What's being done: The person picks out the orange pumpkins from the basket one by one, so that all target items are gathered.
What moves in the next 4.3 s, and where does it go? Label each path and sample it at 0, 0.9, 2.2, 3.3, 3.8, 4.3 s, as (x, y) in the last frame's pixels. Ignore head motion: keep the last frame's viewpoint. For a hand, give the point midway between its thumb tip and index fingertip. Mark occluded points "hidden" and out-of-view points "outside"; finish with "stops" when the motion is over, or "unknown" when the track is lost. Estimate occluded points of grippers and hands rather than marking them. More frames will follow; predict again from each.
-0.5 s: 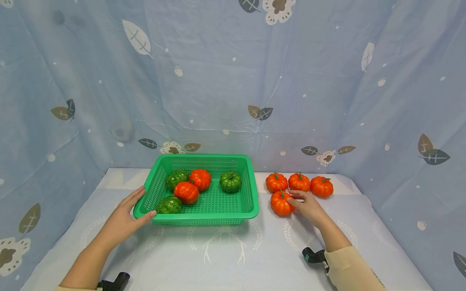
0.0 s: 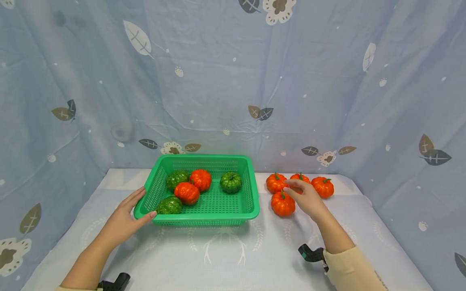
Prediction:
right hand: (282, 186) (230, 184) (186, 188) (185, 189) (184, 191) (189, 189)

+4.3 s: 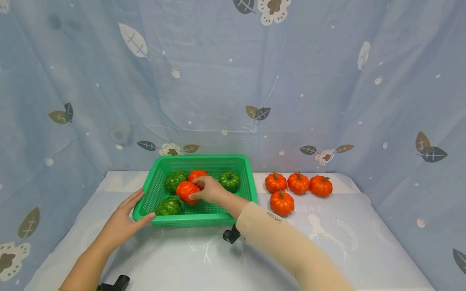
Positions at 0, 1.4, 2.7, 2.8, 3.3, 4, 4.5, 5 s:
orange toy pumpkin: (189, 192) (269, 180) (306, 197) (305, 198) (306, 202) stops
right hand: (187, 190) (270, 182) (305, 199) (305, 200) (305, 206) (303, 200) stops

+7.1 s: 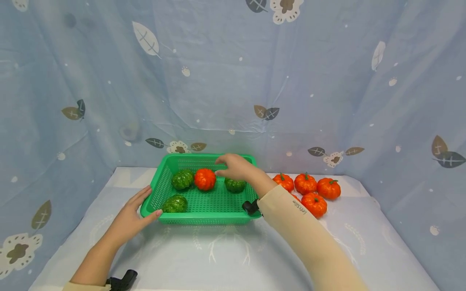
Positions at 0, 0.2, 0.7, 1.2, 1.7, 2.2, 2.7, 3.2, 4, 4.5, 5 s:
orange toy pumpkin: (205, 179) (205, 179) (205, 179) (204, 179) (205, 180) (212, 172) (227, 167) (257, 165) (320, 176) (345, 190) (351, 202)
right hand: (212, 169) (209, 168) (202, 173) (201, 176) (201, 176) (208, 170) (224, 167) (256, 164) (319, 172) (342, 185) (350, 198)

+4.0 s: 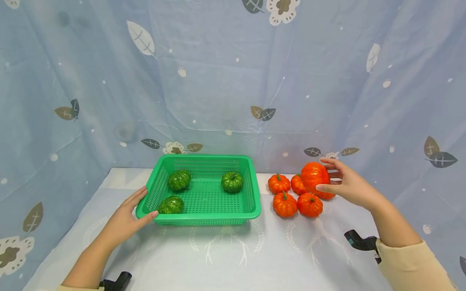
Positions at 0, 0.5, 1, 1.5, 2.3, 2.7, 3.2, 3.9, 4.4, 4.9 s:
orange toy pumpkin: (315, 177) (341, 191) (346, 203) (343, 207) (337, 209) (340, 211) (341, 216) (337, 211) stops
right hand: (315, 173) (337, 186) (346, 199) (340, 203) (336, 207) (340, 209) (341, 211) (339, 209) stops

